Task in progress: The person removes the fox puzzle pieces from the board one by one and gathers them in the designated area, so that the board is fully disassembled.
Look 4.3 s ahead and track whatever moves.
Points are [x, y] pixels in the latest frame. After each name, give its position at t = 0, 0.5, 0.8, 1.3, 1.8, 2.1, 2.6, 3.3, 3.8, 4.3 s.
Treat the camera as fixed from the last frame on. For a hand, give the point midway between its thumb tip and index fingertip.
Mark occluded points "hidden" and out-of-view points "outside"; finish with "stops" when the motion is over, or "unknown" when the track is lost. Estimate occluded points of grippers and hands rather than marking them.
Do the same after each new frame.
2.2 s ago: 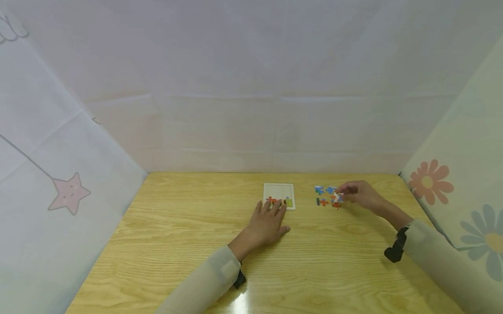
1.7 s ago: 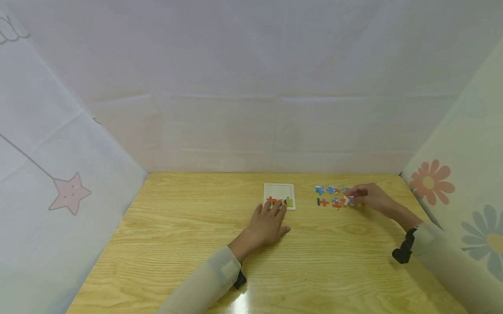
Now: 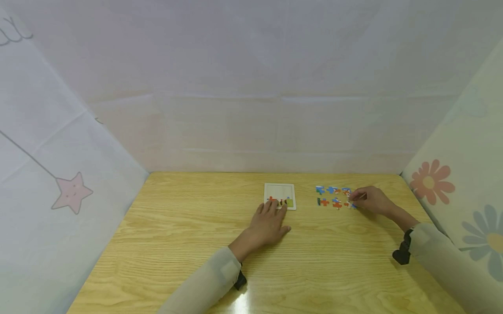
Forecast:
right hand: [344, 201] [333, 196] [321, 194] [302, 191] [284, 191] [277, 193] [270, 194] [266, 196] stops

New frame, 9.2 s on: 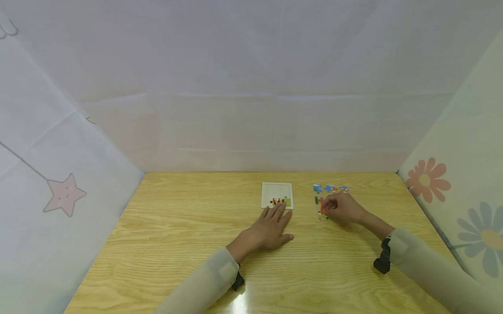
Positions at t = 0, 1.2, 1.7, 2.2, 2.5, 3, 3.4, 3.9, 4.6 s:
right hand: [318, 211] [298, 200] [289, 192] [281, 190] [277, 191] [273, 193] [274, 195] [272, 197] unknown

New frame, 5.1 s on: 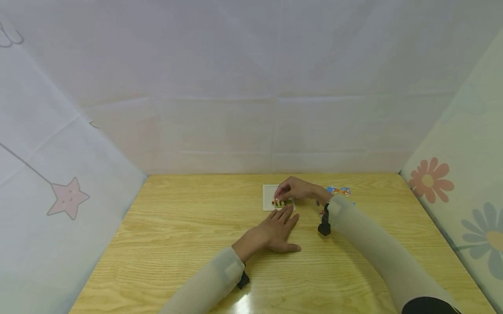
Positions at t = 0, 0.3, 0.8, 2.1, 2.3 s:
puzzle piece with dark fox legs: [278, 203] [280, 201] [288, 198] [319, 208] hidden
right hand: [271, 199] [272, 196] [281, 193] [312, 203] unknown

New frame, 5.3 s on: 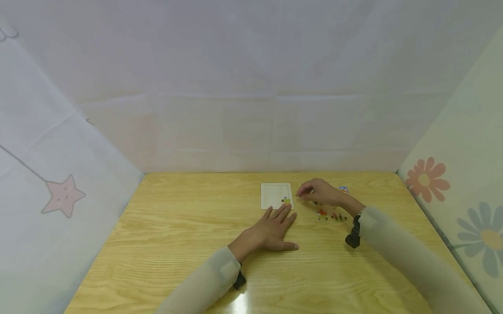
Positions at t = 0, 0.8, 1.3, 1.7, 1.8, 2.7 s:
right hand: [293, 197] [280, 195] stops

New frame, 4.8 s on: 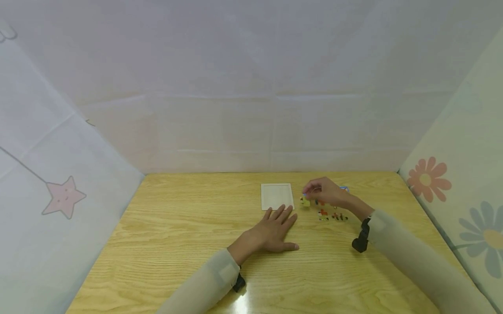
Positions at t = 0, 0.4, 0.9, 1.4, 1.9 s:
green and blue corner puzzle piece: [305, 201] [317, 205] [332, 208] [347, 213] [355, 218]
right hand: [298, 195] [309, 198] [325, 201] [340, 206] [347, 211]

